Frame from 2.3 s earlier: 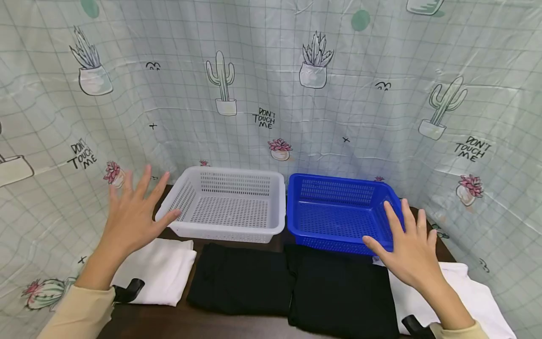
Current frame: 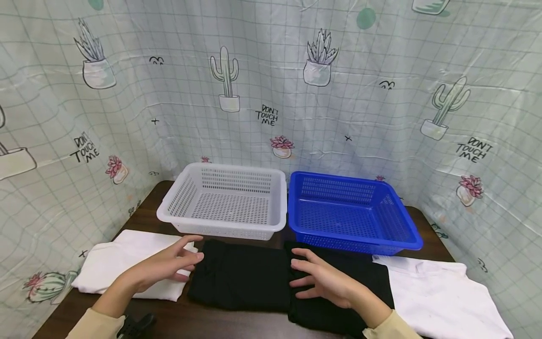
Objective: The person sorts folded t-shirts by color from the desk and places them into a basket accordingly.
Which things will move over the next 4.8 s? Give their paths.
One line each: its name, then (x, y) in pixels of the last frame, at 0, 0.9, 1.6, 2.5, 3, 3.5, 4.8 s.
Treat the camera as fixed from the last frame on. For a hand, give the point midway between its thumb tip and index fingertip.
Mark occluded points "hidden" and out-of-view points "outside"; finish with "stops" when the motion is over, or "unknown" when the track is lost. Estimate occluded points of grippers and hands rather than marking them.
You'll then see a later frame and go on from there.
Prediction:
smaller folded black t-shirt: (241, 276) (241, 276) (236, 275) (231, 276) (230, 276) (226, 260) (227, 186)
left hand: (205, 245) (213, 246) (216, 250) (213, 251) (218, 256) (210, 243) (213, 179)
right hand: (294, 253) (288, 252) (271, 260) (267, 256) (256, 260) (257, 245) (256, 178)

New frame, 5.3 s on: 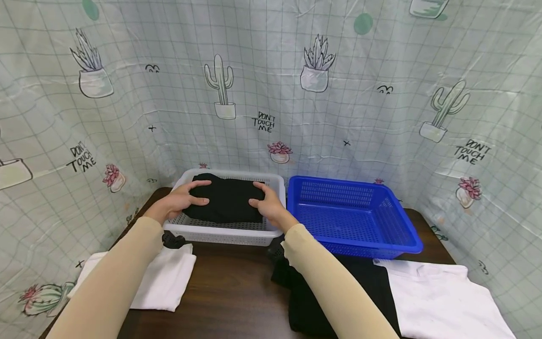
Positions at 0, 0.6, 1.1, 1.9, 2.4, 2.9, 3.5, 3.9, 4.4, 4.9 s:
smaller folded black t-shirt: (225, 199) (224, 202) (224, 207) (224, 212) (223, 213) (224, 214) stops
left hand: (213, 190) (215, 195) (214, 202) (213, 207) (212, 209) (212, 209) (202, 202) (215, 191) (265, 249) (286, 261)
right hand: (254, 190) (253, 195) (252, 199) (252, 207) (249, 209) (248, 209) (251, 200) (293, 201) (372, 247) (390, 276)

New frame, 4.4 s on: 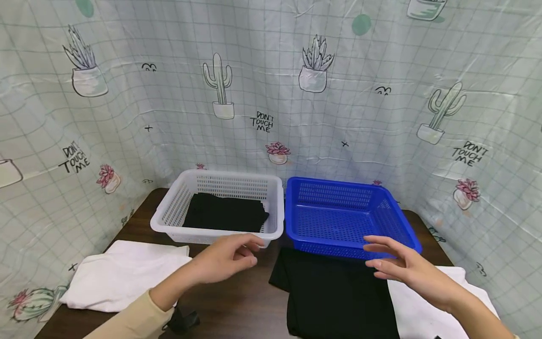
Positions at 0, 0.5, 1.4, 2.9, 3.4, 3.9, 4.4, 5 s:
larger folded black t-shirt: (338, 296) (338, 296) (331, 297) (264, 279) (240, 228) (227, 199) (225, 198) (223, 203)
left hand: (263, 250) (283, 262) (302, 276) (246, 252) (223, 207) (213, 178) (214, 181) (213, 188)
right hand: (370, 248) (388, 278) (359, 278) (292, 257) (270, 214) (252, 187) (247, 189) (244, 194)

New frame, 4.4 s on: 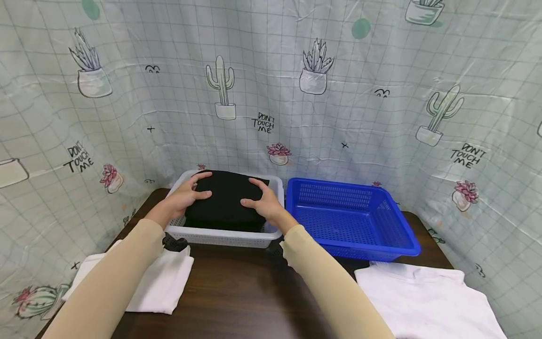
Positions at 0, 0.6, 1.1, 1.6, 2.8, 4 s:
larger folded black t-shirt: (226, 198) (224, 203) (225, 205) (224, 207) stops
left hand: (215, 181) (214, 188) (214, 192) (213, 198) (214, 203) (208, 203)
right hand: (248, 189) (245, 194) (245, 198) (245, 201) stops

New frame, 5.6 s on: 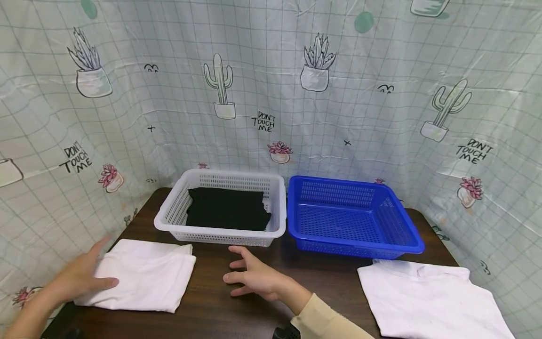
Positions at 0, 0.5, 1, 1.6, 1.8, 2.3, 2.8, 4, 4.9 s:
folded white t-shirt: (138, 276) (146, 277) (157, 279) (152, 281) (152, 282) (154, 282) (161, 281) (250, 277) (344, 208)
left hand: (119, 255) (129, 256) (133, 258) (133, 257) (134, 258) (140, 264) (154, 267) (231, 261) (321, 195)
right hand: (230, 261) (228, 262) (219, 264) (203, 261) (200, 261) (190, 262) (192, 260) (275, 258) (365, 198)

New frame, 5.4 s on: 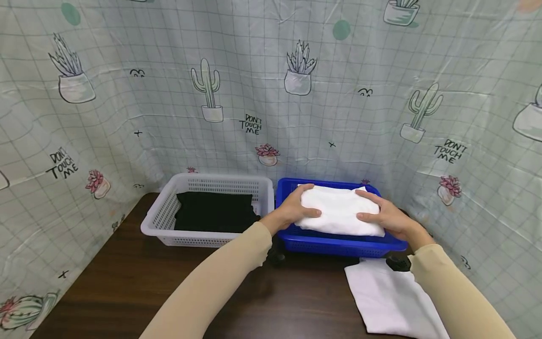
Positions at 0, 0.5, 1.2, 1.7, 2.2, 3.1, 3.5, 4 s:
folded white t-shirt: (339, 210) (337, 214) (334, 217) (333, 221) (331, 223) stops
left hand: (319, 198) (318, 202) (316, 206) (316, 210) (313, 212) (311, 215) (311, 213) (316, 210)
right hand: (357, 202) (353, 206) (349, 211) (347, 214) (348, 216) (350, 221) (350, 221) (362, 215)

